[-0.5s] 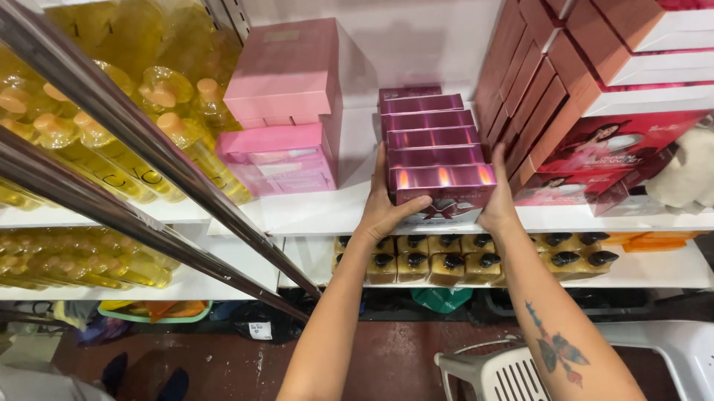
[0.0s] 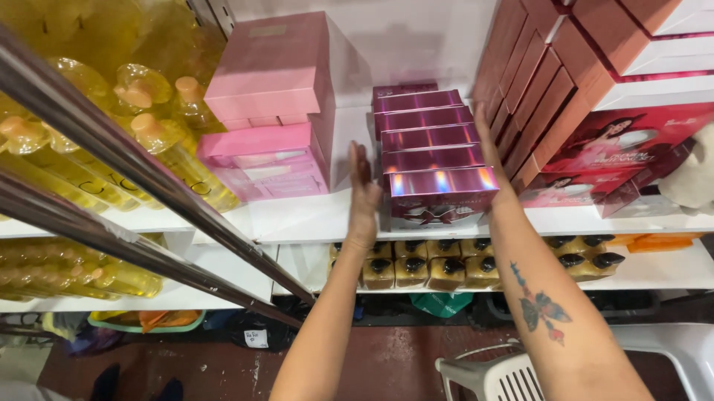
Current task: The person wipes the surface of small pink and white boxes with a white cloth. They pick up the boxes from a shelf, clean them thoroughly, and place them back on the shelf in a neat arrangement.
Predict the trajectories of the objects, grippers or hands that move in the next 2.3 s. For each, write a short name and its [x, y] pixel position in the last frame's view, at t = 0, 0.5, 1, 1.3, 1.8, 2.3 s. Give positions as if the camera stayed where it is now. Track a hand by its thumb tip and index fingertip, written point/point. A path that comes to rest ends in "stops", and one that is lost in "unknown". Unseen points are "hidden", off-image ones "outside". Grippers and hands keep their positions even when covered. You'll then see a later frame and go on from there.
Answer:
left hand: [397, 197]/[356, 141] [336, 116]/[364, 115] [345, 112]/[368, 106] [365, 107]/[388, 121] [361, 125]/[376, 112] [355, 188]/[362, 159]
right hand: [485, 104]/[458, 97] [489, 95]/[449, 99] [473, 100]/[446, 105] [472, 96]/[444, 102] [495, 107]/[462, 96] [506, 152]/[476, 144]

